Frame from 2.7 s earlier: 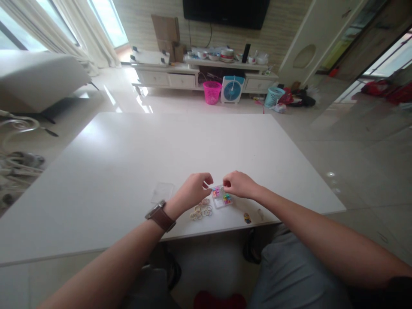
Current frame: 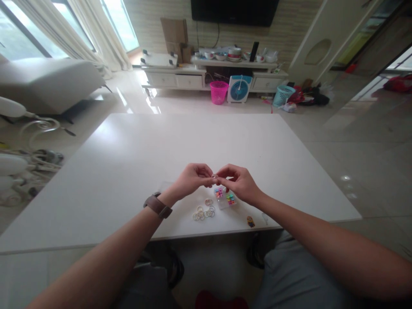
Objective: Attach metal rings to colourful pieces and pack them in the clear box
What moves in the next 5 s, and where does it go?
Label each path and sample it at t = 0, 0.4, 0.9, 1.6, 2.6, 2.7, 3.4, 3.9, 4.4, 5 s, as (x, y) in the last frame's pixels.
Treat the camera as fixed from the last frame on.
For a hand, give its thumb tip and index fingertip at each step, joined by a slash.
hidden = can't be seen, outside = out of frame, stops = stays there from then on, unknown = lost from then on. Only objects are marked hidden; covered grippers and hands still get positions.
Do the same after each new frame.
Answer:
rose-gold metal ring: (215, 178) (215, 178) (223, 181) (227, 190) (227, 191) hidden hidden hidden hidden hidden
rose-gold metal ring: (209, 203) (209, 203) (209, 203) (209, 203) (210, 203) (210, 202) (217, 182) (225, 186) (225, 187) hidden
left hand: (220, 181)/(213, 180) (218, 174)/(213, 177) (215, 169)/(215, 175) (209, 181)/(209, 184) (209, 201)/(208, 202) (208, 199)/(206, 201) (220, 185)/(217, 184) (216, 183)/(217, 182) (212, 184)/(217, 183) (212, 188)/(216, 191)
right hand: (216, 180)/(216, 178) (215, 180)/(216, 176) (222, 181)/(223, 180) (231, 190)/(228, 191) (229, 192)/(228, 194) (229, 192)/(228, 194) (217, 184)/(218, 183) (226, 186)/(225, 186) (228, 187)/(226, 187) (230, 190)/(227, 192)

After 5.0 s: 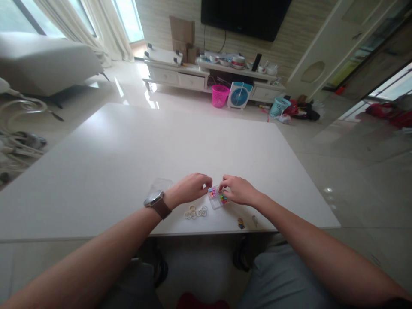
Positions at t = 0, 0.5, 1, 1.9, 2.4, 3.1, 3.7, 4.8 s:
bunch of gold metal rings: (190, 215) (190, 215) (190, 215) (190, 213) (192, 210) (211, 197) (216, 203) hidden
left hand: (207, 188)/(210, 191) (207, 189)/(209, 192) (205, 189)/(208, 192) (188, 217)/(196, 211) (191, 209)/(193, 209) (209, 198)/(210, 200) (218, 198)/(218, 200) (207, 191)/(208, 195)
right hand: (224, 191)/(221, 193) (225, 193)/(221, 193) (225, 191)/(221, 190) (226, 191)/(221, 191) (224, 192)/(221, 192) (223, 192)/(221, 194) (224, 190)/(222, 191) (222, 203)/(223, 205)

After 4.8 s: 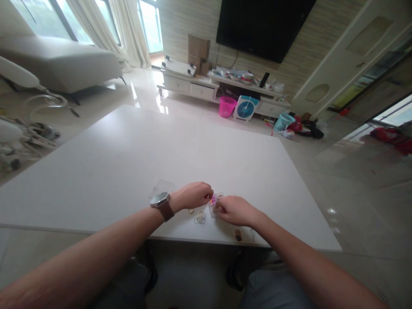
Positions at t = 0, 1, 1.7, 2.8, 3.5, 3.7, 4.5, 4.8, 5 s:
bunch of gold metal rings: (191, 211) (191, 211) (193, 213) (208, 211) (209, 205) (210, 203) (215, 201) (215, 211) hidden
left hand: (207, 199)/(208, 204) (207, 200)/(208, 203) (189, 213)/(192, 213) (199, 220)/(204, 217) (201, 209)/(202, 210) (205, 206)/(206, 207) (213, 204)/(213, 202) (203, 199)/(205, 201) (200, 206)/(202, 208)
right hand: (221, 213)/(222, 215) (223, 215)/(221, 216) (221, 215)/(217, 215) (221, 215)/(217, 216) (221, 215)/(217, 215) (216, 210)/(216, 212) (215, 204)/(219, 209) (219, 210)/(220, 213) (218, 210)/(218, 212)

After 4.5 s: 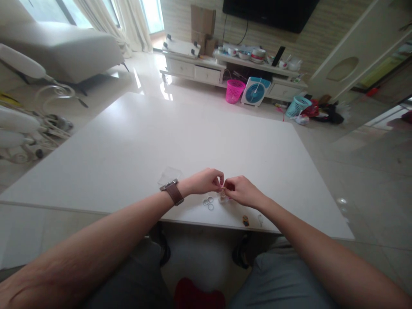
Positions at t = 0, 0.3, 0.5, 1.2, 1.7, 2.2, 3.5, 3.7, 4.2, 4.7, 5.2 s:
bunch of gold metal rings: (223, 187) (223, 197) hidden hidden hidden hidden hidden hidden hidden hidden hidden
bunch of silver metal rings: (208, 202) (208, 202) (208, 202) (210, 204) (219, 193) (227, 193) hidden hidden hidden hidden hidden
single silver metal ring: (211, 207) (211, 207) (211, 207) (211, 207) (211, 207) (211, 207) (213, 206) (225, 191) hidden hidden hidden
left hand: (221, 190)/(221, 189) (211, 186)/(213, 187) (208, 192)/(210, 194) (206, 203)/(208, 205) (216, 192)/(215, 195) (223, 193)/(224, 196) (211, 205)/(211, 208) (221, 192)/(221, 195) (217, 189)/(220, 186) (222, 206)/(224, 187) (216, 201)/(224, 182)
right hand: (223, 191)/(226, 195) (226, 196)/(228, 199) (226, 196)/(225, 198) (228, 197)/(224, 198) (229, 191)/(227, 193) (232, 190)/(231, 192) (232, 194)/(228, 196) (233, 194)/(229, 196) (231, 201)/(224, 202) (231, 194)/(227, 195) (233, 199)/(225, 185)

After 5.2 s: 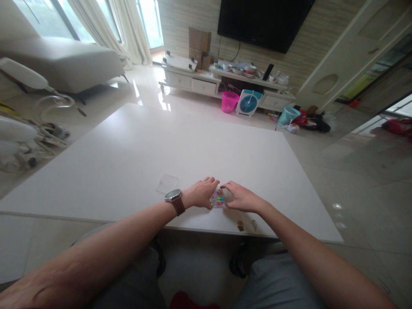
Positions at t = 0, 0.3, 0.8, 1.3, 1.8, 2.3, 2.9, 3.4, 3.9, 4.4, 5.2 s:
clear plastic lid: (167, 184) (174, 183) (188, 182) (208, 181) (221, 180) (212, 196) (214, 196) (213, 194) (213, 194) (214, 197) (215, 199)
left hand: (212, 207)/(219, 189) (183, 200)/(195, 177) (170, 195)/(177, 177) (204, 184)/(214, 162) (213, 174)/(213, 162) (206, 208)/(208, 191) (209, 206)/(208, 190) (208, 206)/(208, 191) stops
right hand: (228, 205)/(220, 191) (228, 205)/(219, 190) (231, 199)/(226, 190) (223, 199)/(223, 167) (220, 191)/(217, 169) (216, 206)/(210, 191) (218, 206)/(215, 191) (217, 206)/(216, 193) (218, 206)/(215, 193) stops

